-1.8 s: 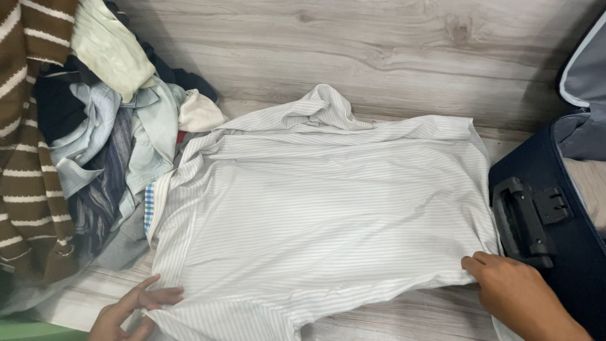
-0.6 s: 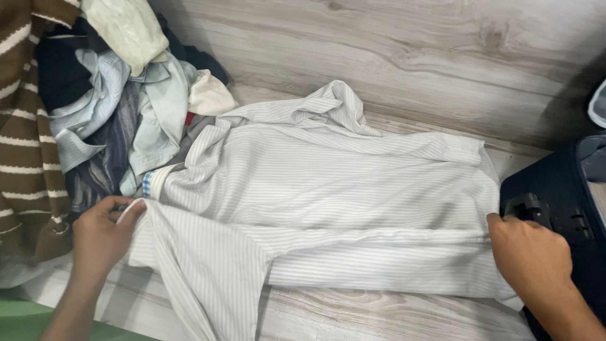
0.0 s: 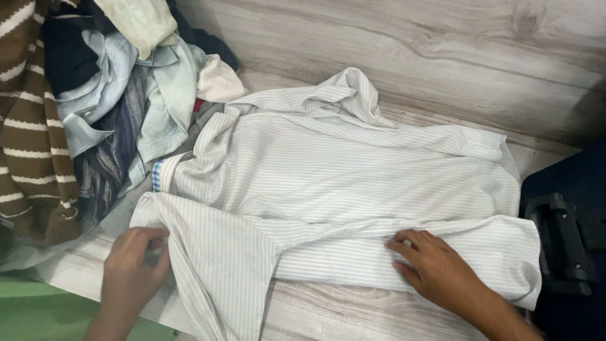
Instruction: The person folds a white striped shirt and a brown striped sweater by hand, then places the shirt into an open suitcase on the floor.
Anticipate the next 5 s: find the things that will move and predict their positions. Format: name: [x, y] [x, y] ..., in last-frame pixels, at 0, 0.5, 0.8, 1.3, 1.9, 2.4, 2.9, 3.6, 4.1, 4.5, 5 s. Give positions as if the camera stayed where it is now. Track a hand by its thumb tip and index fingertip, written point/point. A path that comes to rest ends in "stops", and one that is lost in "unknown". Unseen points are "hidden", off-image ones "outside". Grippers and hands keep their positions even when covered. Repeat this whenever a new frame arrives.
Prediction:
left hand: [170, 246]/[162, 234] [145, 228]/[182, 223] [216, 206]/[211, 185] [233, 210]/[233, 209] [244, 200]/[243, 193] [246, 192]/[241, 187] [241, 189]/[237, 184] [190, 170]/[177, 168] [196, 192]/[191, 179] [196, 184]/[182, 178] [193, 185]/[185, 186]
right hand: [395, 266]/[388, 247] [391, 262]/[384, 242] [392, 263]/[387, 245] [338, 251]/[336, 226] [265, 239]/[252, 232] [261, 250]/[253, 242] [301, 181]/[305, 184] [355, 228]/[363, 220] [301, 164]/[296, 122] [350, 171]/[351, 162] [369, 121]/[372, 116]

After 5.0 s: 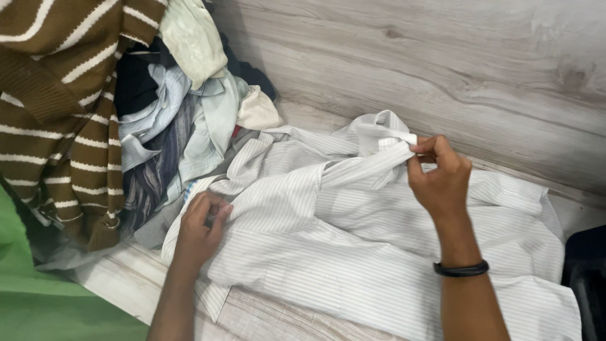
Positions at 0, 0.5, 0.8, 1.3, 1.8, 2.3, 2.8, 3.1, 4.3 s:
left hand: [230, 208]/[223, 208] [227, 224]/[225, 208] [227, 221]/[222, 208] [226, 221]/[218, 212] [213, 216]/[213, 207] [213, 222]/[214, 211] [226, 221]/[223, 206] [216, 231]/[220, 222] [166, 249]/[166, 236]
right hand: [404, 162]/[407, 158] [375, 183]/[394, 145] [412, 155]/[415, 144] [437, 176]/[445, 165] [499, 174]/[487, 171] [419, 204]/[398, 181] [461, 196]/[462, 192] [516, 277]/[503, 261] outside/[532, 334]

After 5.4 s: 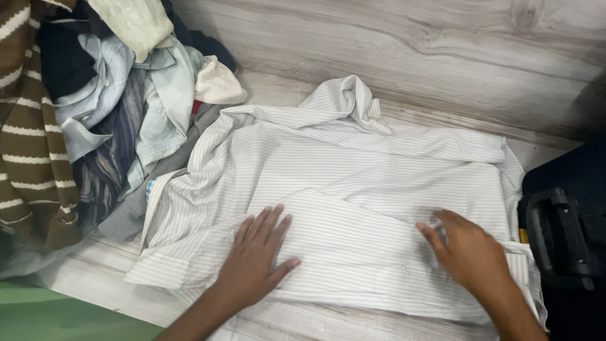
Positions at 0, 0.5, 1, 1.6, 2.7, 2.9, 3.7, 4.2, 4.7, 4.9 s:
white striped shirt: [336, 210] [335, 212] [327, 192] [337, 208] [327, 219] [330, 224] [328, 224] [329, 223] [341, 227] [337, 227]
left hand: [296, 255]/[284, 213] [249, 118]/[253, 101] [220, 107]/[224, 95] [185, 127]/[197, 121] [143, 169]/[154, 159] [151, 203]/[161, 194] [219, 154]/[209, 133] [158, 183]/[174, 162] [174, 196]/[197, 180] [183, 172]/[191, 155]
right hand: [418, 227]/[437, 210] [376, 135]/[389, 114] [467, 35]/[466, 40] [369, 258]/[355, 236] [521, 159]/[530, 155] [515, 205]/[523, 184] [442, 185]/[466, 165] [330, 224]/[327, 199] [234, 230]/[237, 224] [317, 189]/[318, 200]

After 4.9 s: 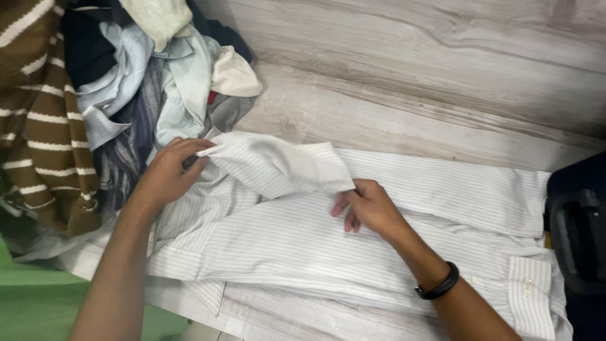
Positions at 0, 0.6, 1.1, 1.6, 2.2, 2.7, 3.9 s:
left hand: [202, 166]/[210, 150] [217, 174]/[222, 156] [217, 167]/[221, 154] [213, 167]/[217, 154] [227, 143]/[225, 139] [225, 108]/[218, 115] [301, 189]/[288, 153]
right hand: [336, 187]/[336, 199] [324, 147]/[345, 127] [481, 192]/[480, 181] [432, 171]/[457, 168] [547, 192]/[547, 190] [535, 188]/[536, 182] [404, 202]/[417, 173]

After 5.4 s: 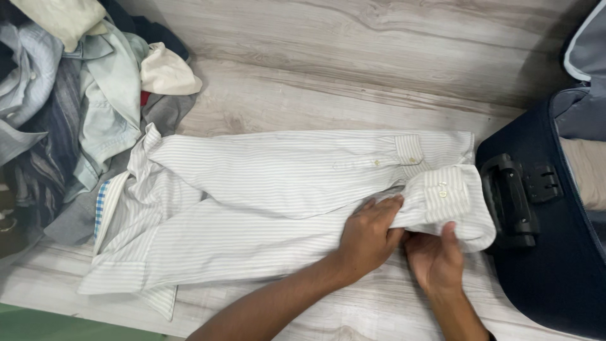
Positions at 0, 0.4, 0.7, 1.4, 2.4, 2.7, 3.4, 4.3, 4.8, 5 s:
white striped shirt: [289, 207] [290, 210] [247, 210] [254, 213] [298, 203] [294, 204] [267, 190] [329, 148] [318, 220] [322, 224]
left hand: [401, 227]/[401, 199] [403, 242]/[395, 233] [315, 186]/[317, 180] [321, 245]/[320, 186] [332, 167]/[352, 174] [315, 193]/[308, 176] [216, 199]/[202, 160] [225, 138]/[296, 143] [247, 162]/[230, 146] [252, 159]/[240, 154]
right hand: [446, 221]/[425, 201] [447, 210]/[442, 198] [338, 266]/[331, 218] [361, 227]/[391, 191] [358, 232]/[354, 200] [381, 207]/[380, 199] [341, 209]/[356, 185] [365, 203]/[318, 196] [349, 161]/[368, 137] [353, 168]/[377, 142]

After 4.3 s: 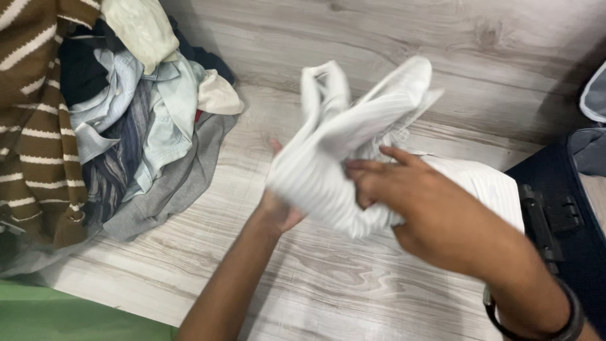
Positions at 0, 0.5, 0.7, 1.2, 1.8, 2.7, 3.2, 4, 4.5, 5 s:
white striped shirt: [365, 156] [346, 226] [349, 230] [343, 230] [343, 226] [342, 224] [342, 220] [347, 216] [341, 219] [339, 220]
left hand: [270, 144]/[329, 152] [281, 168]/[266, 154] [286, 167]/[274, 162] [276, 160]/[269, 157] [273, 161]/[276, 154] [283, 168]/[281, 156] [322, 190]/[329, 176] [355, 186]/[350, 174] [351, 185]/[348, 175] [352, 175]/[348, 171]
right hand: [399, 206]/[356, 197] [378, 171]/[396, 150] [380, 178]/[403, 155] [380, 176]/[390, 162] [397, 164]/[398, 151] [399, 202]/[392, 158] [383, 185]/[374, 176] [368, 180]/[367, 175] [368, 188]/[368, 184] [358, 187]/[363, 182]

